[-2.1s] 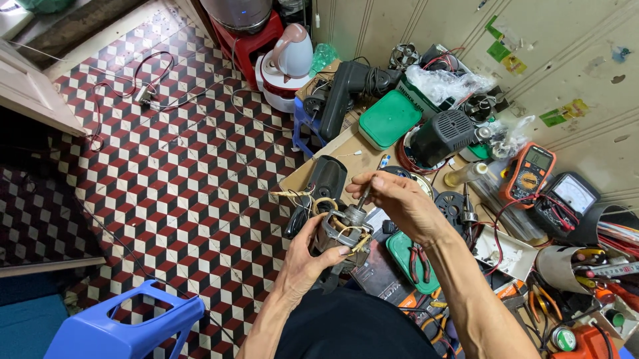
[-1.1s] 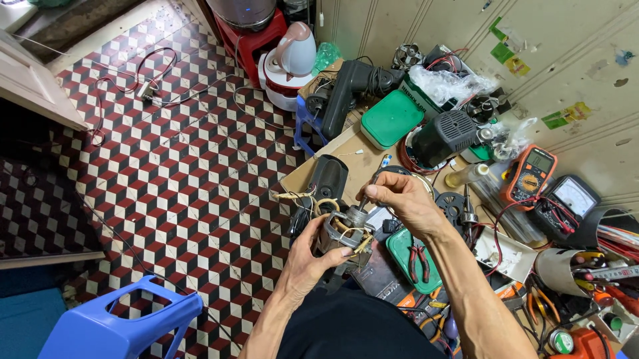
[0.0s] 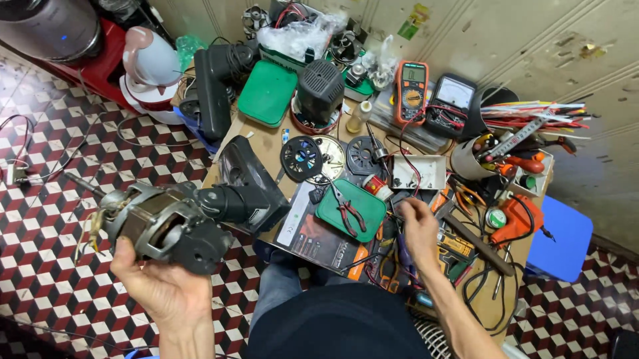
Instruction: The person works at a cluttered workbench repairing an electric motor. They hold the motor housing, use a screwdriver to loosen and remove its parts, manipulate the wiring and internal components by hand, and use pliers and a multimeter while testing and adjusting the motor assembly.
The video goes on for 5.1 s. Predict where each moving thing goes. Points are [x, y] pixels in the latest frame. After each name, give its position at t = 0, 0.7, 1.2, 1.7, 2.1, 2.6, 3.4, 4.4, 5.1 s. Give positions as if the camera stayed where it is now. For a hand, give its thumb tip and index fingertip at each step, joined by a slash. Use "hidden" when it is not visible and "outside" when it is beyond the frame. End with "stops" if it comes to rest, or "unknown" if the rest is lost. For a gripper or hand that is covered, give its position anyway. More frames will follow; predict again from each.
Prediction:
metal electric motor with shaft and wires: [160, 225] [156, 231] [155, 211] [160, 216] [161, 220] [172, 230] [175, 237] [154, 267] [152, 269]
purple-handled screwdriver: [403, 246] [400, 232] [245, 277] [236, 270] [234, 273] [222, 285] [245, 294] [241, 256] [239, 262]
left hand: [128, 242]/[139, 212] [101, 246]/[130, 214] [95, 237]/[131, 195] [92, 247]/[128, 205] [93, 258]/[133, 211] [113, 256]/[140, 219] [124, 269]/[149, 231] [99, 291]/[137, 244] [96, 299]/[135, 251]
right hand: [402, 204]/[402, 199] [399, 245]/[407, 236] [266, 294]/[251, 257] [250, 285]/[239, 257] [249, 288]/[237, 261] [248, 300]/[224, 279] [255, 309]/[247, 281] [248, 267]/[239, 250] [244, 269]/[234, 254]

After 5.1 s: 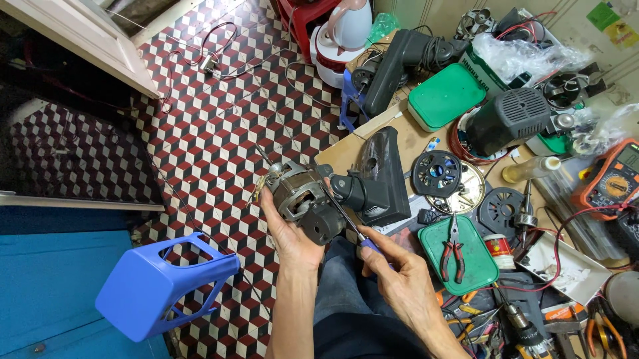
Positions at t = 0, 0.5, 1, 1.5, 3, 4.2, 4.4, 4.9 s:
metal electric motor with shaft and wires: [302, 196] [302, 197] [302, 197] [300, 197] [306, 193] [312, 188] stops
purple-handled screwdriver: [364, 241] [367, 243] [366, 242] [365, 240] [383, 249] [363, 244] stops
left hand: [261, 192]/[296, 174] [261, 192]/[298, 172] [261, 193]/[297, 173] [259, 194]/[296, 173] [266, 182]/[305, 168] [273, 175]/[319, 167] stops
right hand: [367, 252]/[362, 231] [369, 253]/[363, 234] [369, 251]/[362, 232] [367, 252]/[361, 232] [373, 259]/[378, 235] [366, 257]/[362, 233] stops

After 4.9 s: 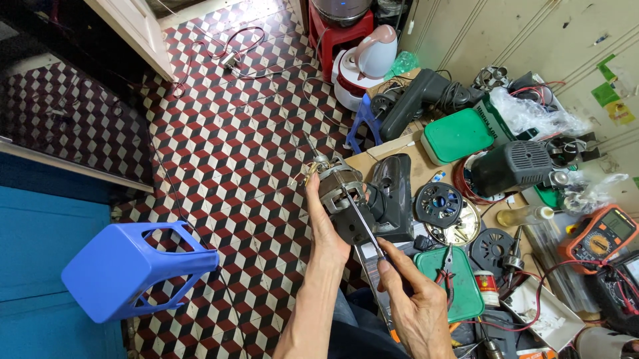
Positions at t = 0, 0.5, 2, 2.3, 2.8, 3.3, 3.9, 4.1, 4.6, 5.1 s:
metal electric motor with shaft and wires: [341, 194] [345, 192] [368, 161] [369, 135] [367, 108] [375, 85] [376, 82] [374, 82] [378, 83] [382, 89]
purple-handled screwdriver: [379, 252] [385, 258] [451, 252] [461, 276] [441, 203] [421, 138] [399, 115] [396, 118] [396, 115] [402, 117]
left hand: [310, 175]/[348, 176] [329, 182]/[351, 178] [349, 143]/[365, 140] [346, 108]/[367, 109] [342, 79]/[365, 82] [349, 55]/[372, 60] [344, 56]/[370, 63] [344, 56]/[369, 61] [346, 60]/[375, 66] [350, 67]/[378, 69]
right hand: [382, 266]/[381, 243] [387, 271]/[389, 253] [423, 251]/[424, 241] [425, 271]/[430, 245] [411, 217]/[415, 194] [409, 171]/[414, 153] [400, 151]/[399, 133] [399, 153]/[400, 136] [400, 156]/[405, 136] [412, 172]/[400, 137]

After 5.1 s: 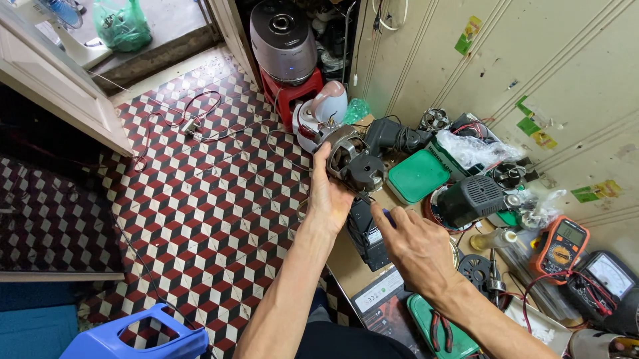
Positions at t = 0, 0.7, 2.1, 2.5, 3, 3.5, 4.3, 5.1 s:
metal electric motor with shaft and wires: [352, 160] [356, 186] [408, 226] [440, 266] [443, 284] [481, 318] [505, 345] [489, 324]
purple-handled screwdriver: [384, 212] [390, 249] outside outside outside outside outside hidden
left hand: [324, 146]/[346, 141] [331, 167]/[348, 164] [410, 227]/[395, 208] [455, 282]/[423, 247] [461, 300]/[427, 264] [509, 339]/[460, 293] outside/[472, 318] [488, 291]/[480, 286]
right hand: [392, 232]/[377, 203] [368, 260]/[374, 240] outside outside [436, 339]/[453, 330] [504, 357]/[516, 335] outside/[535, 343] [473, 351]/[521, 321]

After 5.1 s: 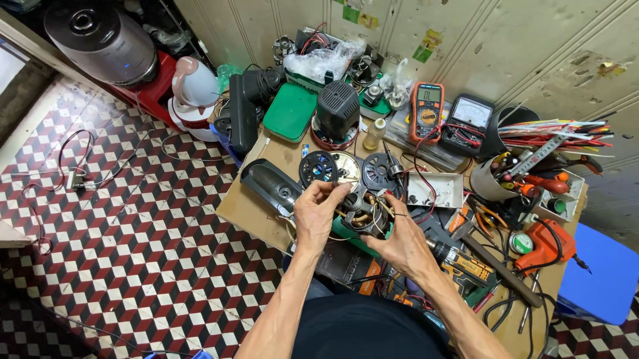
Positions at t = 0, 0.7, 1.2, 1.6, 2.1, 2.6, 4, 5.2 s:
metal electric motor with shaft and wires: [363, 212] [358, 217] [348, 216] [344, 216] [342, 214] [342, 214] [338, 213] [331, 216]
left hand: [345, 188]/[342, 187] [338, 195]/[332, 183] [322, 194]/[321, 190] [317, 196]/[313, 191] [312, 196]/[313, 193] [312, 197]/[314, 185] [309, 184]/[309, 181] [299, 191]/[305, 183]
right hand: [363, 241]/[390, 192] [358, 245]/[382, 195] [351, 243]/[375, 195] [347, 242]/[370, 193] [345, 241]/[369, 191] [345, 240]/[368, 190] [338, 239]/[364, 191] [333, 242]/[360, 194]

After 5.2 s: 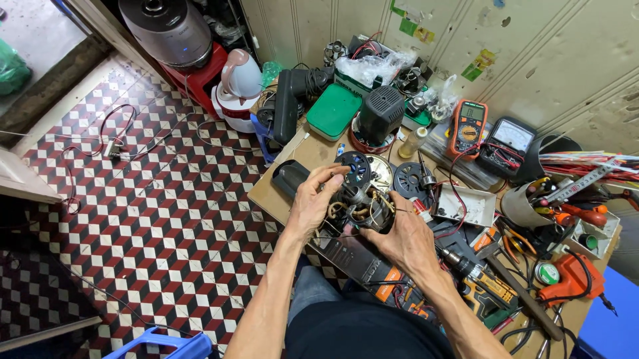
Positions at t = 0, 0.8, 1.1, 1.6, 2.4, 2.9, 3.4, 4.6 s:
left hand: [339, 177]/[345, 172] [342, 181]/[337, 177] [348, 174]/[341, 181] [338, 184]/[333, 177] [348, 189]/[347, 182] [348, 188]/[348, 190] [341, 192]/[345, 185] [341, 189]/[341, 190]

